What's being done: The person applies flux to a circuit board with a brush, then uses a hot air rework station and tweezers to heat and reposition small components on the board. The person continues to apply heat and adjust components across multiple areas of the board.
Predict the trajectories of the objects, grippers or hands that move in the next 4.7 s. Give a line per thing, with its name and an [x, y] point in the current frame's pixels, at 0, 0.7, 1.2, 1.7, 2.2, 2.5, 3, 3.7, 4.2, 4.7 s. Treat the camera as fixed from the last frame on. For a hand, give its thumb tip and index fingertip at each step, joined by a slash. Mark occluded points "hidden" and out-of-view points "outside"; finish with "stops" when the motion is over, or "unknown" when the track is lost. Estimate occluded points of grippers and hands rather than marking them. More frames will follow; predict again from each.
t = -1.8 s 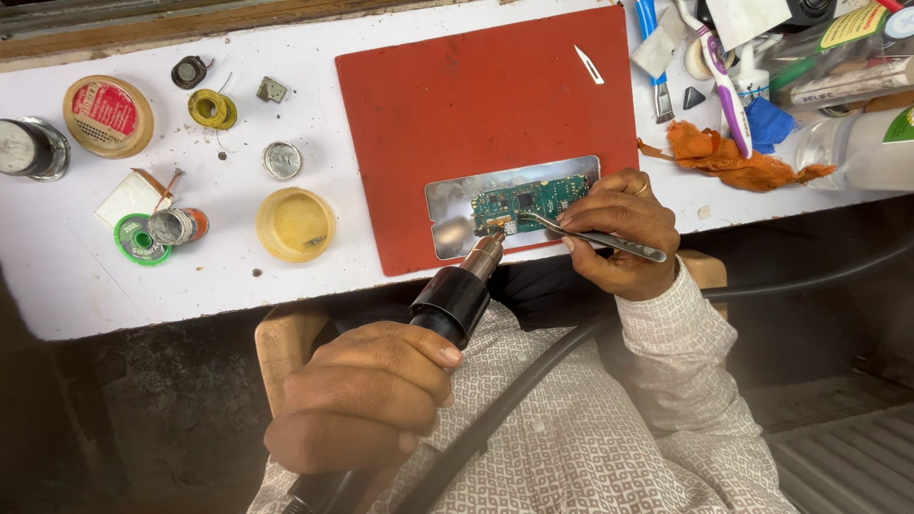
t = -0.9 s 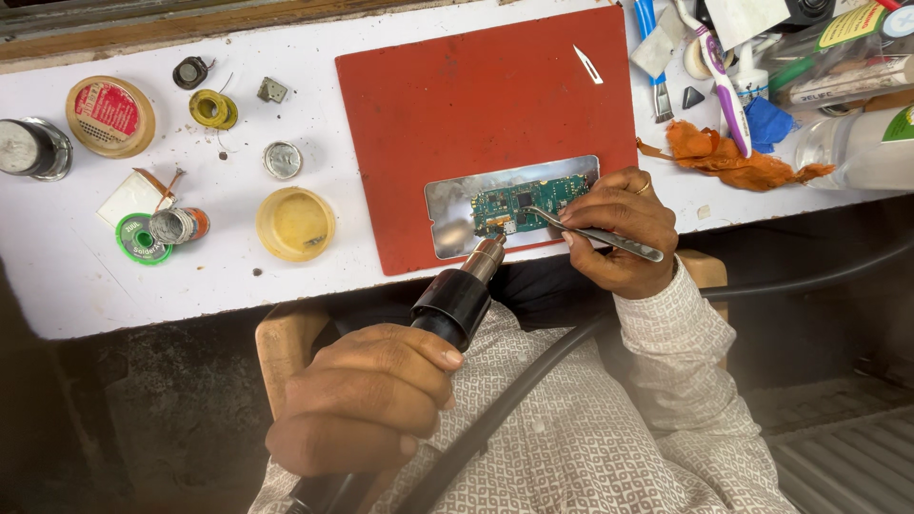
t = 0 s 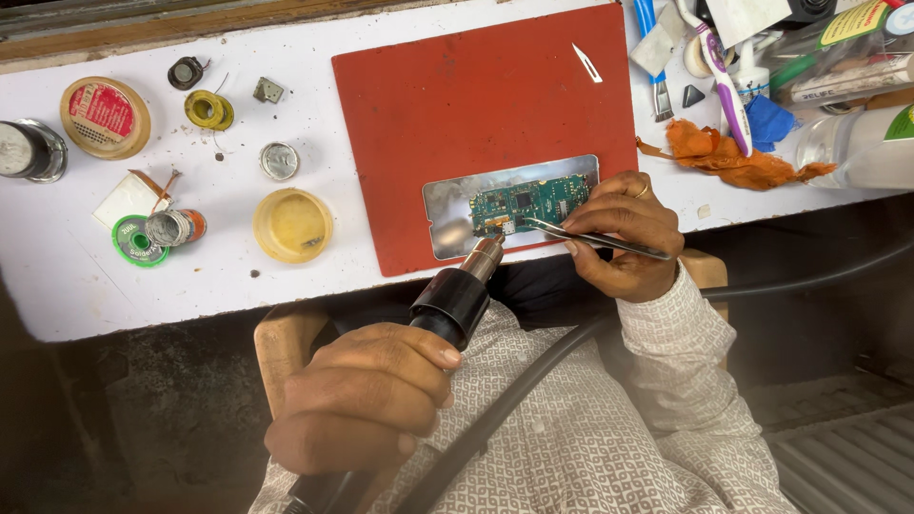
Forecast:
black hot air gun with hose: [448, 306] [448, 308] [447, 308] [445, 307] [448, 306] [444, 308] [394, 306] [439, 306] [441, 298] [442, 297]
left hand: [428, 454]/[399, 436] [427, 453]/[397, 435] [427, 448]/[397, 436] [425, 448]/[396, 434] [424, 451]/[397, 434] [424, 456]/[388, 438] [399, 442]/[339, 438] [429, 443]/[387, 431] [431, 413]/[397, 417] [431, 410]/[391, 415]
right hand: [566, 240]/[574, 226] [560, 242]/[564, 228] [565, 240]/[569, 226] [572, 235]/[579, 220] [574, 235]/[580, 219] [560, 226]/[560, 216] [572, 220]/[561, 212] [579, 233]/[584, 220] [574, 235]/[577, 221] [572, 234]/[574, 222]

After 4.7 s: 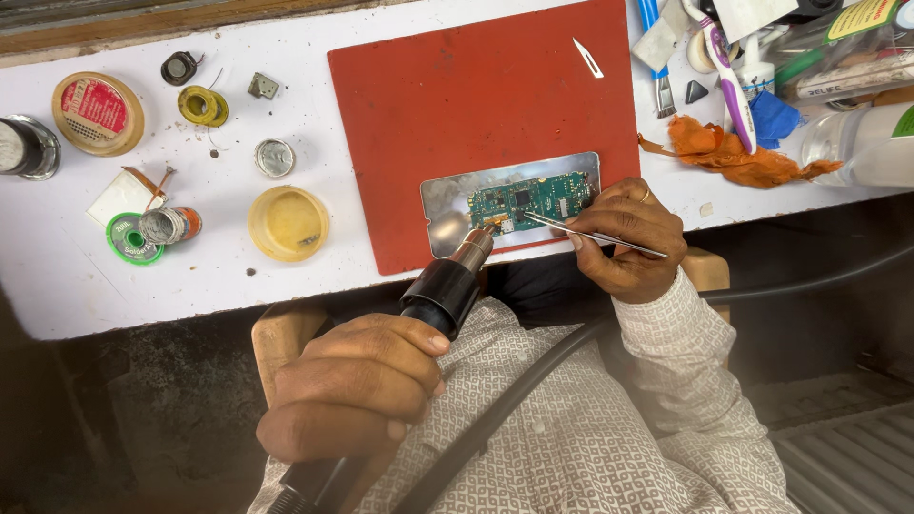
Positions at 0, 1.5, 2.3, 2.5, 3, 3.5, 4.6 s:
black hot air gun with hose: [438, 297] [439, 297] [439, 298] [439, 298] [440, 298] [446, 300] [470, 259]
left hand: [428, 412]/[386, 417] [420, 419]/[384, 420] [422, 427]/[387, 423] [423, 423]/[384, 424] [425, 423]/[384, 424] [430, 423]/[394, 417] [446, 334]/[426, 325]

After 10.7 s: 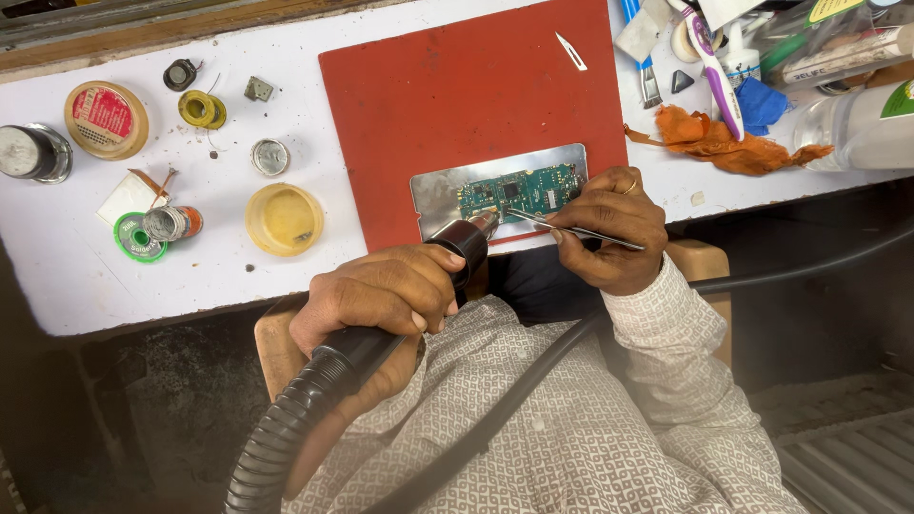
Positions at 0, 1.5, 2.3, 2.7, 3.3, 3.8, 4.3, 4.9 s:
curved metal tweezers: [574, 230] [574, 229] [586, 225] [587, 224] [596, 214] [592, 217] [583, 216] [582, 224]
left hand: [443, 318]/[411, 317] [446, 315]/[409, 313] [442, 314]/[416, 317] [447, 309]/[416, 312] [447, 313]/[407, 315] [341, 386]/[390, 322] [251, 476]/[371, 318] [267, 468]/[387, 305]
right hand: [560, 231]/[555, 217] [561, 233]/[555, 217] [565, 227]/[565, 211] [566, 224]/[567, 208] [571, 212]/[578, 193] [571, 216]/[577, 197] [563, 215]/[567, 200] [561, 228]/[563, 211]

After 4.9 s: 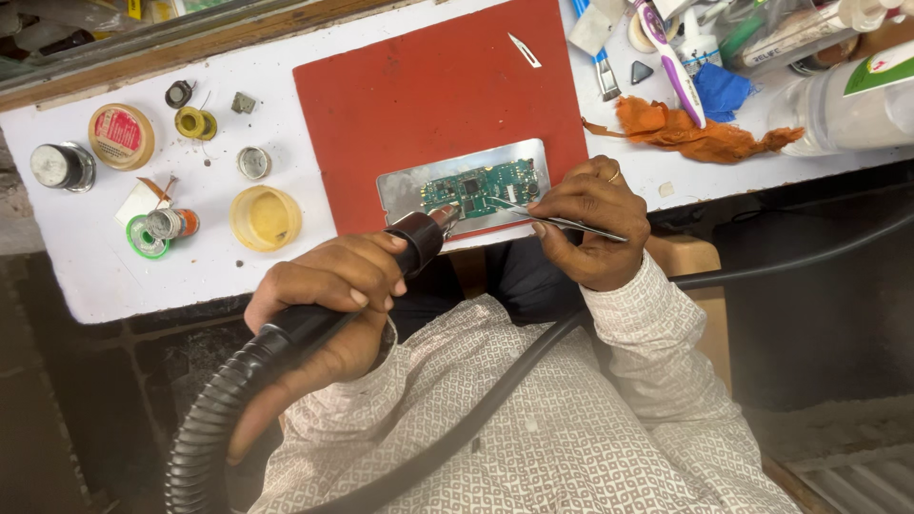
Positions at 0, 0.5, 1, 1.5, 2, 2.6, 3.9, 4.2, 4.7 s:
left hand: [232, 441]/[343, 293] [399, 283]/[357, 288] [404, 293]/[362, 290] [405, 281]/[360, 284] [404, 297]/[360, 291] [409, 292]/[362, 290] [402, 283]/[359, 290] [394, 287]/[350, 293] [397, 286]/[351, 294]

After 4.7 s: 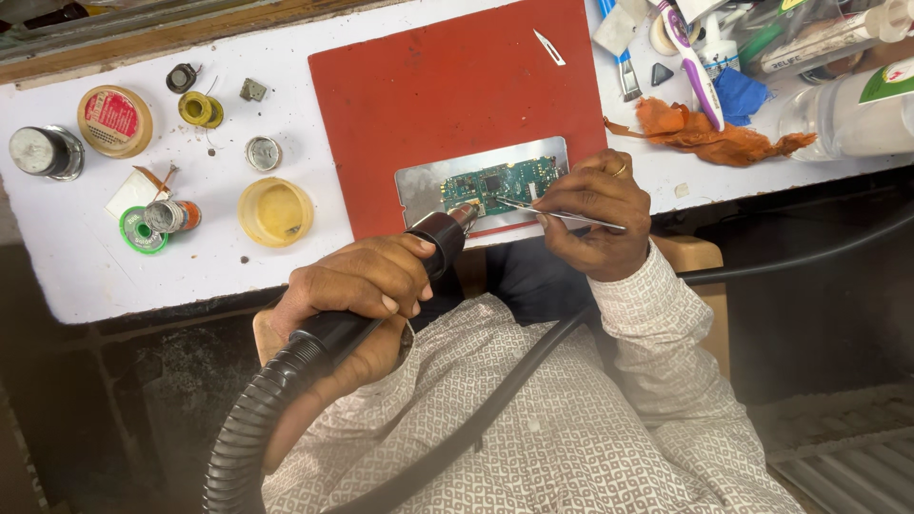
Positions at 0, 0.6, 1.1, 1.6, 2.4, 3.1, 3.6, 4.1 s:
left hand: [423, 284]/[380, 291] [410, 307]/[374, 310] [414, 322]/[371, 315] [415, 327]/[370, 316] [422, 301]/[383, 307] [425, 299]/[383, 304] stops

